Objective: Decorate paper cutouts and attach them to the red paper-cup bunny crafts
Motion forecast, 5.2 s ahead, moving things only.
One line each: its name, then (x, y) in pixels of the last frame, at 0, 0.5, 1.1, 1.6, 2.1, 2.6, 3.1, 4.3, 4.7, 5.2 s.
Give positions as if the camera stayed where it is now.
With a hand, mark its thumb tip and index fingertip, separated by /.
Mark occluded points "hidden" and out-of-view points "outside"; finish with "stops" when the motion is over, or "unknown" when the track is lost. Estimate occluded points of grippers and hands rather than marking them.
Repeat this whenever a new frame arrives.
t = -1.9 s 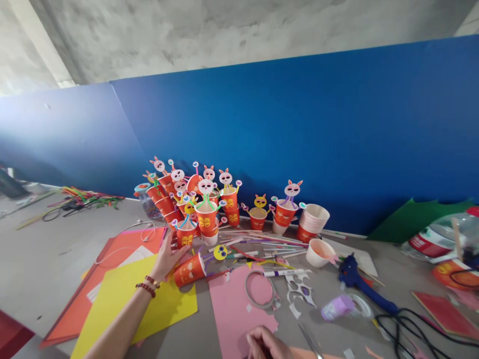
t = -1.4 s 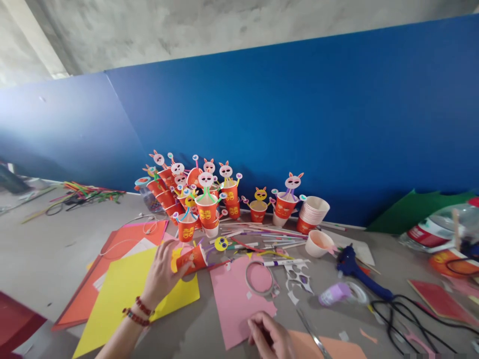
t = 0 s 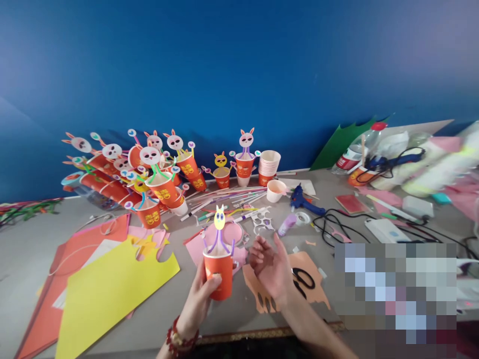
red cup craft with yellow face and purple arms: (219, 274) (229, 278) (228, 273) (181, 266) (182, 262) stops
small white paper scrap: hidden hidden hidden hidden hidden hidden (241, 264) (232, 270) (232, 273) (162, 241)
left hand: (219, 272)/(218, 250) (228, 276)/(229, 252) (233, 285)/(222, 254) (185, 265)/(170, 248) (185, 261)/(171, 244) (208, 272)/(212, 262) (235, 280)/(240, 275) (228, 269)/(228, 277) (231, 273)/(230, 280) (165, 247)/(161, 243)
right hand: (273, 234)/(263, 240) (276, 233)/(263, 245) (231, 280)/(233, 260) (259, 263)/(252, 263) (260, 259)/(253, 255) (254, 269)/(247, 270) (252, 265)/(243, 264) (244, 276)/(236, 282) (242, 283)/(233, 291) (276, 259)/(271, 259)

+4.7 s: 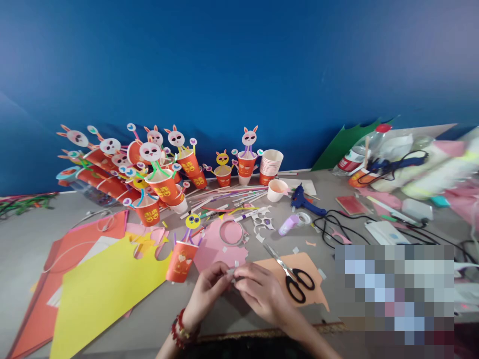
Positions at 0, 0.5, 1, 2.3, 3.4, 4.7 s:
peach paper sheet: (286, 281) (286, 281) (286, 281) (286, 281) (244, 280) (252, 281)
black-handled scissors: (291, 275) (291, 275) (291, 275) (300, 286) (303, 275) (293, 268)
small white paper scrap: (232, 273) (161, 240) hidden hidden hidden hidden
left hand: (231, 273)/(230, 280) (164, 246)/(160, 242) (232, 276)/(237, 266) (249, 272)/(255, 268) (204, 271)/(204, 267) (254, 313)/(263, 291)
right hand: (242, 284)/(234, 292) (278, 260)/(272, 260) (310, 268)/(309, 270) (302, 283)/(297, 279) (301, 273)/(298, 274) (290, 277)/(282, 271)

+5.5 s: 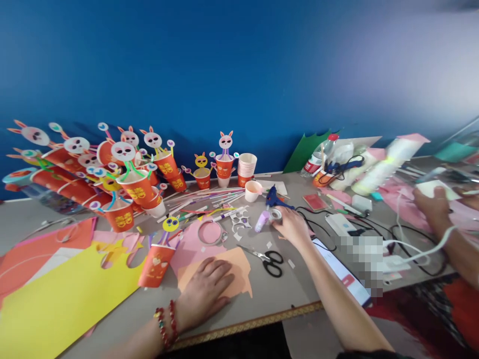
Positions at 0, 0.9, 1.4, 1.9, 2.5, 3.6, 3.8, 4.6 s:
small clear tape roll: (276, 214) (243, 281) (245, 280) (244, 278) (243, 281) stops
left hand: (229, 297)/(236, 279) (241, 298)/(240, 269) (247, 294)/(246, 266) (248, 293)/(249, 268) (246, 295)/(247, 270) (250, 300)/(243, 275) stops
right hand: (276, 219)/(275, 210) (252, 291)/(243, 264) (254, 292)/(245, 261) (254, 292)/(244, 262) (225, 241)/(220, 242) (192, 212)/(192, 205) (190, 209)/(190, 203) (200, 200)/(203, 207)

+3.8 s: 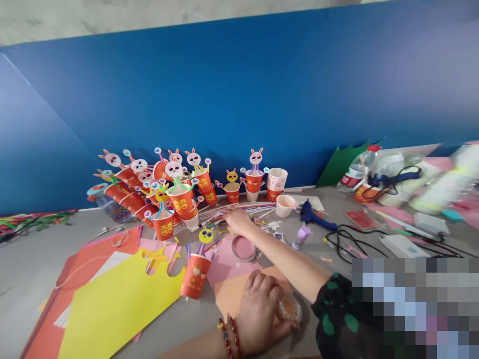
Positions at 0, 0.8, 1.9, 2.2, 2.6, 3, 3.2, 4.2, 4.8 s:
black and white pen: hidden (233, 216) (295, 264) (329, 280) (322, 296) (324, 307) (323, 310) (317, 313) (300, 285)
left hand: (298, 332)/(288, 301) (296, 330)/(288, 301) (292, 323)/(290, 296) (292, 319)/(290, 295) stops
right hand: (223, 223)/(223, 217) (234, 213)/(236, 221) (271, 247)/(265, 249) (318, 282)/(305, 282) (305, 298)/(304, 297) (304, 304)/(302, 304) (304, 305)/(301, 306) (299, 307)/(295, 309) (291, 294)/(294, 302)

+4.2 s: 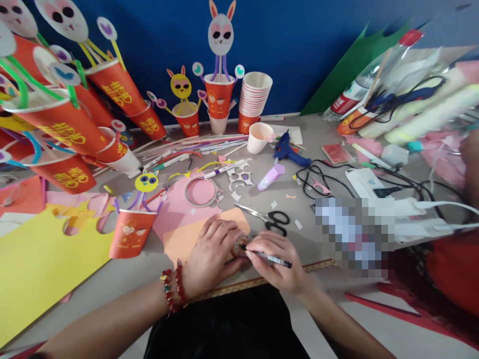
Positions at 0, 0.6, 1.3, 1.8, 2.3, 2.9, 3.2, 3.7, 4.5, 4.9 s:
black and white pen: (269, 257) (257, 230) (246, 225) (243, 227) (242, 236) (262, 237) (266, 248) (266, 252) (265, 258) (261, 257)
right hand: (252, 252)/(247, 255) (246, 239)/(248, 247) (245, 238)/(247, 246) (245, 238)/(246, 246) (241, 239)/(245, 249) (249, 239)/(249, 248) (251, 247)/(248, 255) stops

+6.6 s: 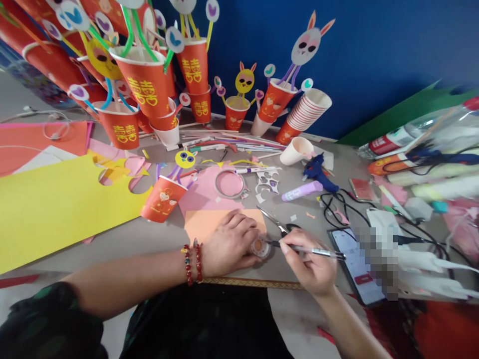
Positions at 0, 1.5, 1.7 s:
small clear tape roll: (260, 246) (261, 224) (262, 225)
black and white pen: (311, 250) (291, 253) (290, 253)
left hand: (260, 259)/(263, 235) (260, 232)/(266, 217) (261, 233)/(267, 218)
right hand: (285, 242)/(282, 246) (284, 239)/(279, 224) (282, 239)/(278, 224)

